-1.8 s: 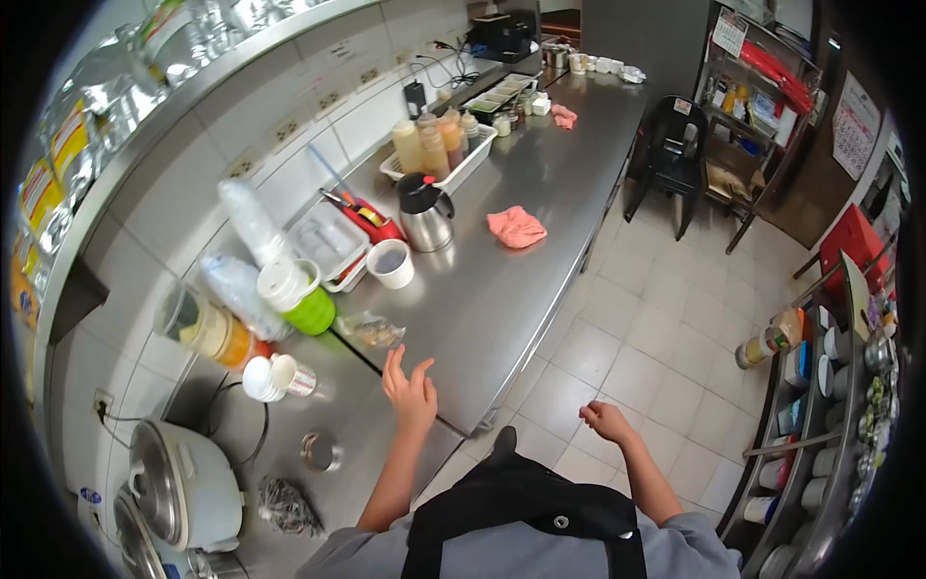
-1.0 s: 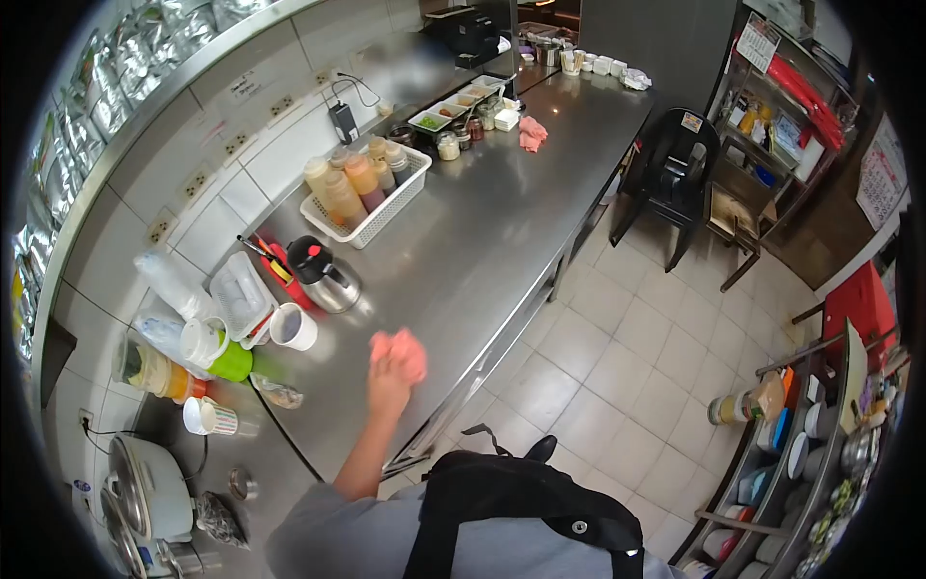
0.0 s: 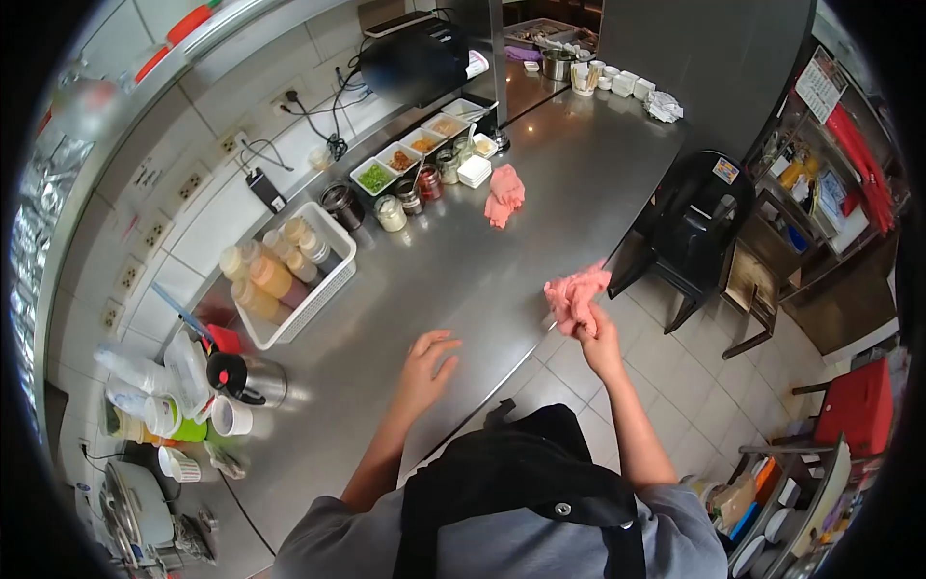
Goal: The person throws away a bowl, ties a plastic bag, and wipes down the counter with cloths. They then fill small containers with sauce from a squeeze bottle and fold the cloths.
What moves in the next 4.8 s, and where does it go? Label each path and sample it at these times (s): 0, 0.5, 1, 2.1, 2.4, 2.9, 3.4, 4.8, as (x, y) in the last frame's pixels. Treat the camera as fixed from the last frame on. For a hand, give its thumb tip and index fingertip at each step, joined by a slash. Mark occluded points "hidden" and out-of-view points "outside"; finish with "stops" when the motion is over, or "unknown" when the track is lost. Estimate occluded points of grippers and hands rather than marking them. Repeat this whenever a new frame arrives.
pink cloth: (576, 295) (589, 185) (651, 133) (571, 319) (568, 272) (539, 195) (606, 108) (593, 173)
pink cloth: (503, 195) (503, 195) (508, 186) (510, 394) (516, 441) (546, 295) (555, 244) (569, 434)
left hand: (456, 362)/(459, 345) (529, 217)/(528, 204) (522, 200)/(512, 178) (531, 404)/(510, 395) (542, 446)/(519, 445) (565, 297)/(545, 287) (567, 242)/(553, 234) (589, 440)/(571, 438)
right hand: (574, 326)/(574, 307) (575, 219)/(578, 199) (636, 135)/(646, 129) (563, 333)/(555, 333) (549, 249)/(535, 245) (527, 233)/(511, 219) (592, 118)/(589, 108) (569, 181)/(571, 166)

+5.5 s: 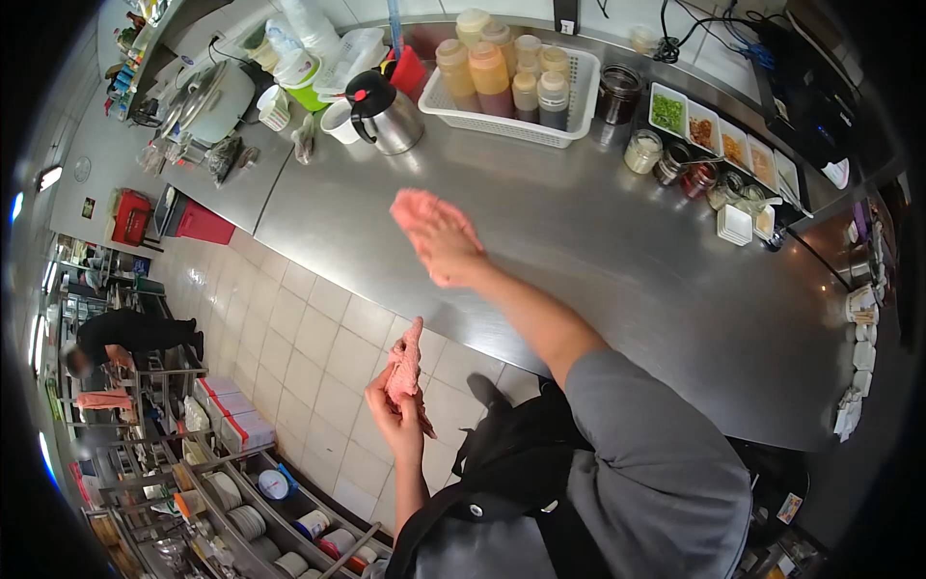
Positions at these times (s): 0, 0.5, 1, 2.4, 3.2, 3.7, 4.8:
pink cloth: (430, 221) (543, 201) (378, 272) (789, 412) (829, 310) (843, 384) (784, 344)
pink cloth: (407, 368) (357, 372) (336, 326) (506, 251) (671, 329) (721, 334) (713, 367)
left hand: (405, 394)/(396, 372) (351, 395)/(343, 374) (327, 347)/(322, 328) (525, 278)/(521, 253) (682, 367)/(687, 343) (725, 375)/(735, 347) (756, 338)/(762, 312)
right hand: (430, 249)/(418, 227) (526, 204)/(529, 182) (378, 295)/(365, 276) (774, 399)/(791, 393) (820, 310)/(825, 293) (850, 375)/(856, 372) (781, 337)/(781, 322)

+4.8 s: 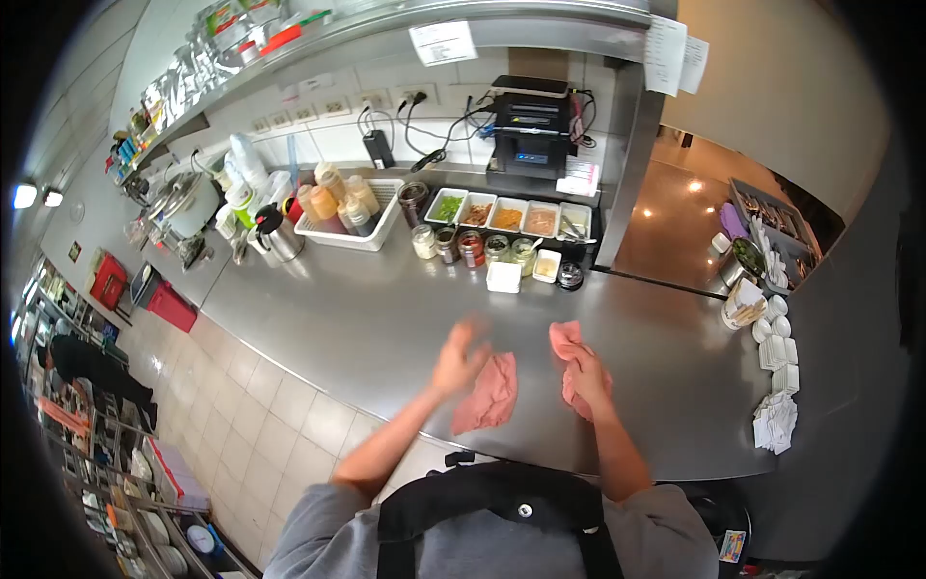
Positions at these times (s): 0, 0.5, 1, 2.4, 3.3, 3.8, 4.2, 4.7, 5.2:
pink cloth: (576, 365) (582, 393) stops
small white sauce dish: hidden hidden hidden (768, 353) (517, 321) (462, 357) (415, 343) (410, 348) (410, 348)
small white sauce dish: hidden hidden hidden (769, 356) (517, 326) (463, 361) (413, 347) (378, 353) (379, 352)
white paper order ticket: (443, 42) (443, 42) (567, 44) hidden (567, 41) (567, 41) (567, 41) hidden hidden
left hand: (486, 349)/(484, 326) (447, 51)/(453, 59) (572, 55)/(572, 63) (586, 377)/(593, 353) (525, 339)/(499, 296) (473, 377)/(447, 332) (409, 360)/(393, 316) (377, 373)/(375, 327) (402, 420)/(407, 418)
right hand: (579, 360)/(571, 346) (577, 412)/(580, 387) (578, 416)/(583, 387) (764, 350)/(776, 352) (530, 367)/(523, 362) (482, 354)/(477, 349) (428, 343)/(429, 340) (424, 361)/(428, 359) (487, 520)/(485, 529)

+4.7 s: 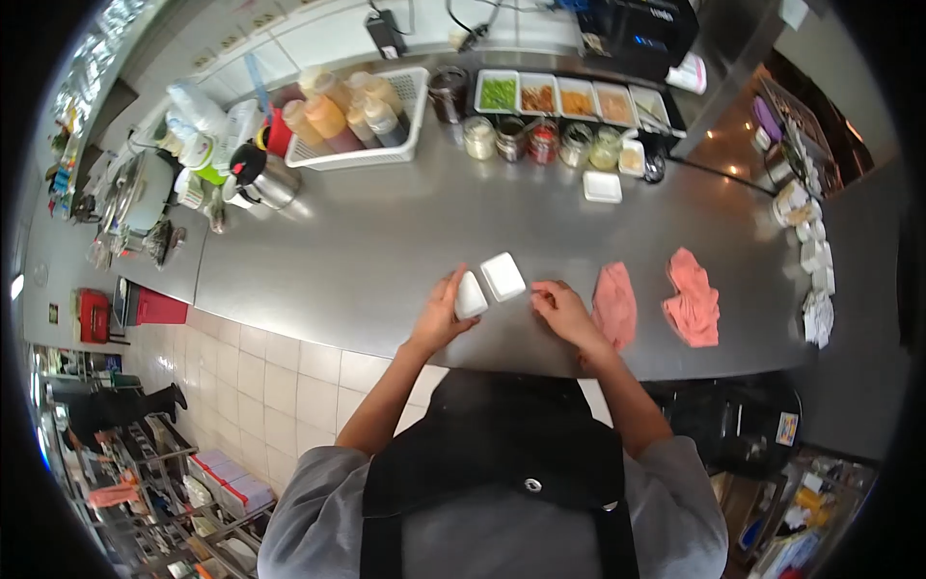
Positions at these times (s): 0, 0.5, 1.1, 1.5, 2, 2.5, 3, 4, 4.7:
small white sauce dish: (469, 295) (469, 294) (469, 294) (469, 294) (469, 294) (476, 294) (465, 288) (386, 304) (386, 304)
squeeze bottle of golden-brown sauce: (302, 123) (302, 123) (302, 123) (302, 123) (302, 123) (302, 123) (302, 123) (269, 144) (353, 419)
left hand: (477, 322)/(463, 265) (568, 387)/(572, 382) (597, 391)/(592, 389) (577, 391)/(569, 388) (554, 385)/(547, 380) (498, 309)/(491, 274) (486, 301)/(473, 276) (387, 363)/(342, 336) (418, 418)/(351, 421)
right hand: (538, 294)/(536, 289) (624, 446)/(621, 454) (624, 471)/(619, 475) (623, 468)/(616, 473) (625, 453)/(624, 462) (580, 308)/(574, 311) (398, 190)/(393, 192) (263, 140)/(249, 113) (341, 458)/(282, 405)

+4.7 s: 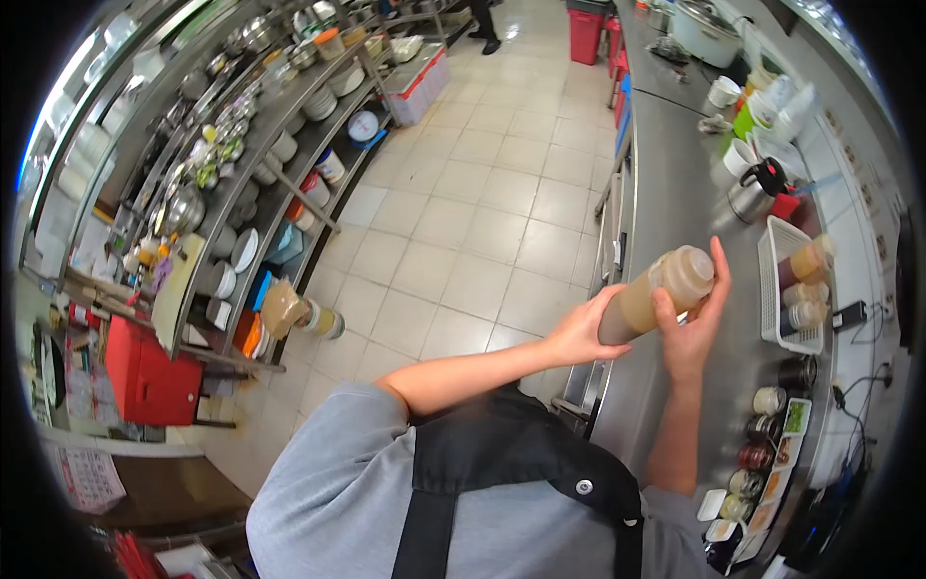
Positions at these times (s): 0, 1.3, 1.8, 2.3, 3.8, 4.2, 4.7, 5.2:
squeeze bottle of golden-brown sauce: (654, 295) (686, 384) (691, 378) (692, 381) (810, 215) (791, 239) stops
squeeze bottle of grayish-brown sauce: (823, 266) (823, 266) (823, 266) (823, 266) (823, 266) (823, 266) (824, 266) (842, 262)
left hand: (629, 352)/(629, 282) (669, 343)/(712, 318) (670, 334)/(708, 293) (663, 315)/(695, 286) (614, 255)/(621, 267) (671, 266)/(669, 267) (678, 277)/(679, 276) (670, 279)/(677, 277)
right hand: (659, 291)/(707, 244) (670, 402)/(713, 388) (683, 400)/(718, 373) (687, 403)/(717, 372) (799, 199)/(826, 218) (793, 220)/(810, 232) (816, 276)/(829, 272) (840, 256)/(853, 271)

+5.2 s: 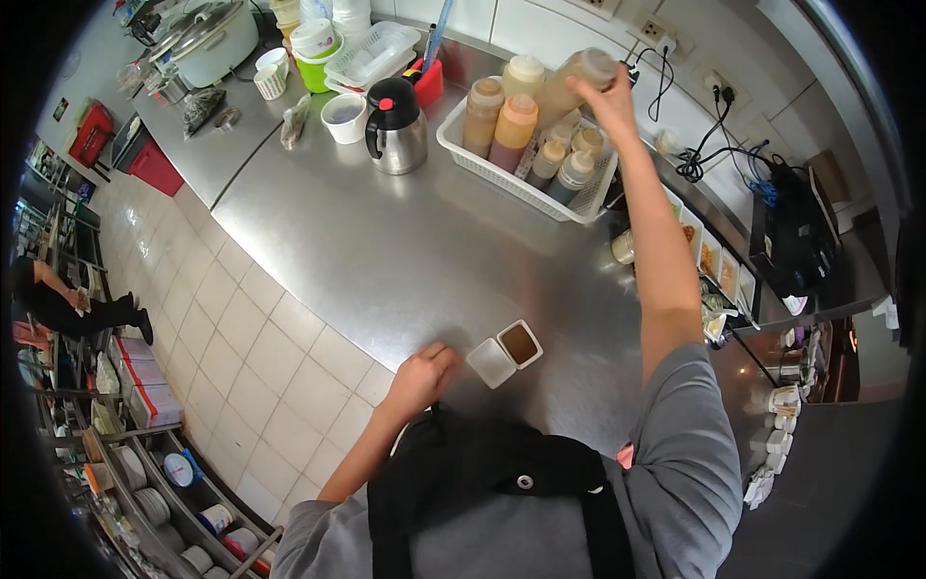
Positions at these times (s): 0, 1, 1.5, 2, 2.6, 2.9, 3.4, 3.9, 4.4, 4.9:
squeeze bottle of grayish-brown sauce: (573, 85) (645, 359) (636, 350) (638, 357) (566, 384) (563, 386) (566, 387) (565, 388) (564, 383) (609, 284)
left hand: (455, 371)/(456, 359) (489, 389)/(501, 347) (494, 382)/(497, 345) stops
right hand: (567, 86)/(590, 69) (664, 349)/(682, 332) (607, 364)/(641, 344) (611, 379)/(638, 351) (576, 415)/(587, 377) (582, 414)/(584, 379) (586, 412)/(586, 379) (588, 411)/(585, 380) (577, 415)/(584, 378) (578, 321)/(598, 279)

